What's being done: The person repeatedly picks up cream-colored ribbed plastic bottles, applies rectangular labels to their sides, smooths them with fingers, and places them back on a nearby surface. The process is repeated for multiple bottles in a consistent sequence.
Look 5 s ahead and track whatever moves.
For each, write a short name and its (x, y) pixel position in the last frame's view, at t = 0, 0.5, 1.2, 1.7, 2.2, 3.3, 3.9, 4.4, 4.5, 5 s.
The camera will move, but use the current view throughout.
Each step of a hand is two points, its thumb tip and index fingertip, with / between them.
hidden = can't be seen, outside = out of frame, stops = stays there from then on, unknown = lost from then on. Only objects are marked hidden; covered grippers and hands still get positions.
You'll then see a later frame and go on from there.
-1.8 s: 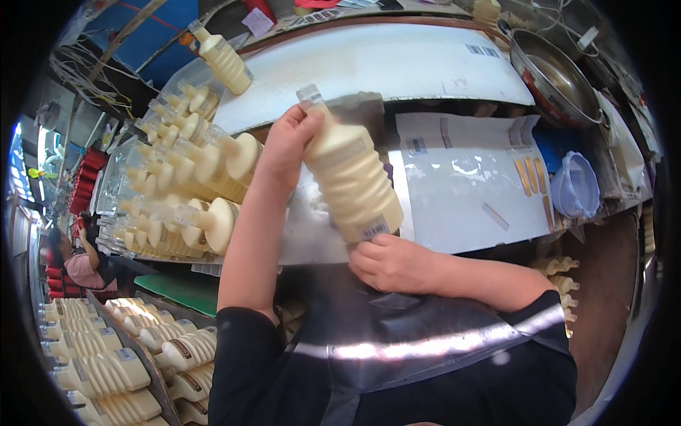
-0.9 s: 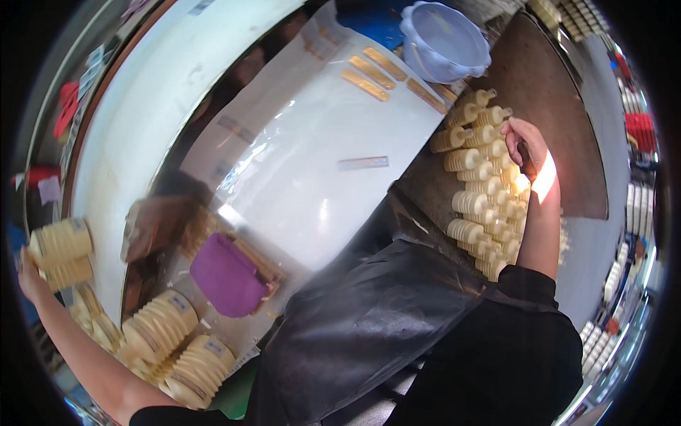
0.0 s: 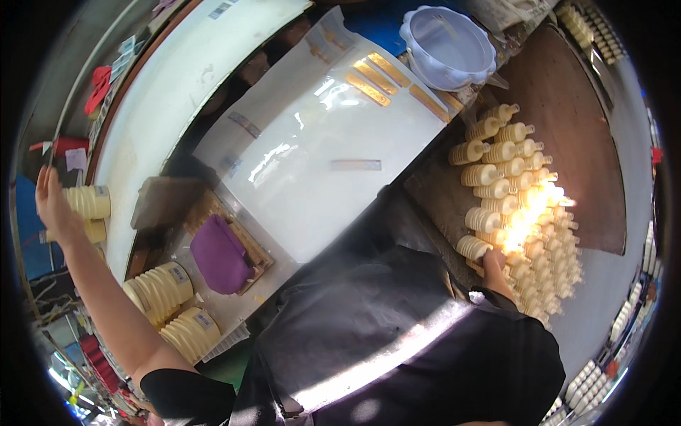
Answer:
cream ribbed bottle: (475, 249) (468, 248) (218, 407) (192, 238) (191, 234) (196, 236) stops
brown flat scraper: hidden hidden hidden (250, 251) (255, 261) (418, 156) (419, 163) (416, 177) (403, 184) (315, 166)
left hand: (52, 172)/(46, 167) (93, 157)/(94, 139) (350, 306)/(313, 230) (187, 242)/(174, 219) (195, 259)/(162, 238) (197, 256)/(174, 231) (198, 256)/(174, 231) (192, 259)/(172, 235) stops
right hand: (486, 247)/(492, 253) (482, 240)/(486, 240) (347, 382)/(321, 353) (199, 251)/(203, 206) (208, 239)/(208, 204) (404, 113)/(394, 98) (406, 121)/(397, 105) (400, 135)/(388, 116) (382, 141)/(368, 122) (290, 135)/(277, 125)

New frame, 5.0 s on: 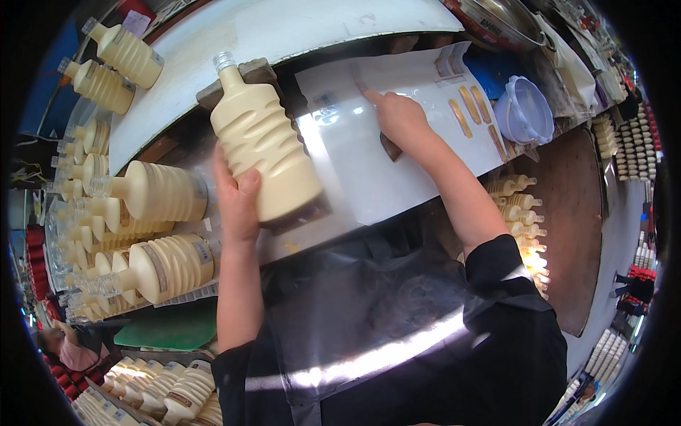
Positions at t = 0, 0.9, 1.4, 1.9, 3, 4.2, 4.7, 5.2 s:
cream ribbed bottle: (264, 149) (264, 149) (263, 149) (265, 149) (258, 149) (261, 148) (247, 147) (247, 147)
brown flat scraper: (390, 147) (424, 224) hidden hidden (471, 191) hidden (456, 209) (367, 189)
gold label strip: (460, 118) (460, 118) (460, 118) (460, 118) (459, 122) (472, 153) (401, 155) (295, 130)
gray-blue label strip: (360, 79) (392, 155) (398, 187) stops
left hand: (253, 168)/(228, 137) (259, 166)/(232, 134) (264, 165)/(232, 134) (263, 164)/(232, 136) (241, 167)/(220, 139) (248, 168)/(223, 139) (338, 171)/(327, 145) (286, 140)/(279, 139)
right hand: (385, 111)/(373, 97) (414, 190)/(404, 171) (414, 208)/(410, 199) (412, 207)/(411, 201) (478, 158)/(466, 140) (479, 178)/(478, 170) (432, 166)/(413, 156) (313, 139)/(300, 118)

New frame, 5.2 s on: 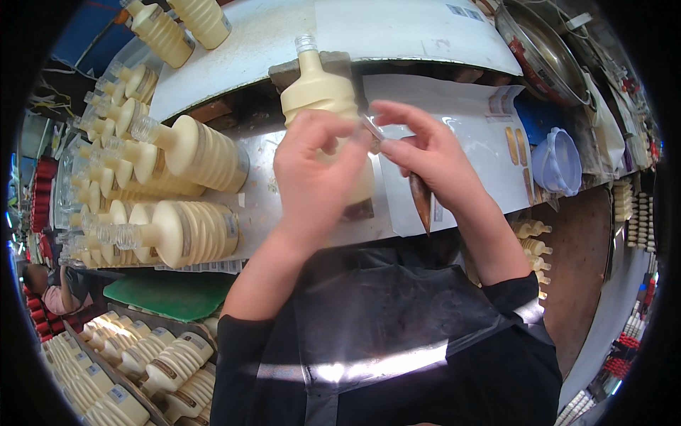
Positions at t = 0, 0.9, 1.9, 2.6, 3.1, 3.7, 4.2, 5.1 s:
brown flat scraper: (421, 200) (372, 147) (377, 147) (377, 146) (378, 142) (382, 142) (379, 144) (375, 147)
gold label strip: (370, 129) (317, 95) stops
left hand: (362, 136)/(355, 133) (293, 102)/(290, 111) (310, 90)/(298, 89) stops
right hand: (385, 142)/(372, 119) (341, 93)/(351, 100) (340, 87)/(338, 86) (338, 88)/(338, 86) (346, 73)/(333, 80) (346, 81)/(334, 81) (340, 86)/(334, 84) (334, 93)/(337, 88)

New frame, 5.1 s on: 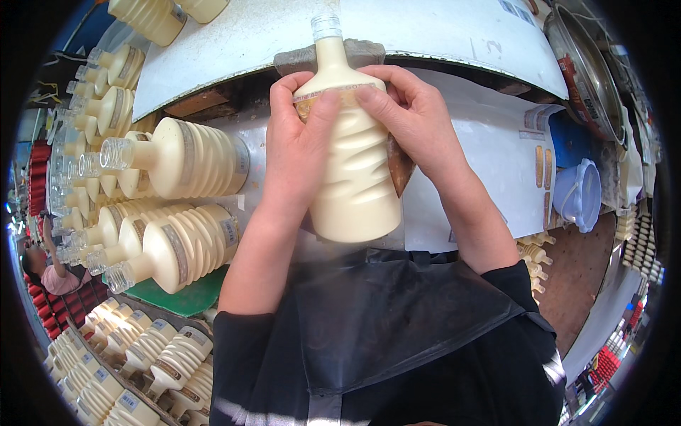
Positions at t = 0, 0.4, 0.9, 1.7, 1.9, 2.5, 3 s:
brown flat scraper: (400, 165) (393, 99) (405, 141) (398, 155) (408, 159) stops
right hand: (358, 94)/(360, 82) (408, 75)/(393, 62) (385, 75)/(371, 76) (357, 93)/(372, 94) (367, 89)/(360, 86) (361, 103)/(371, 84) (368, 99)/(377, 80)

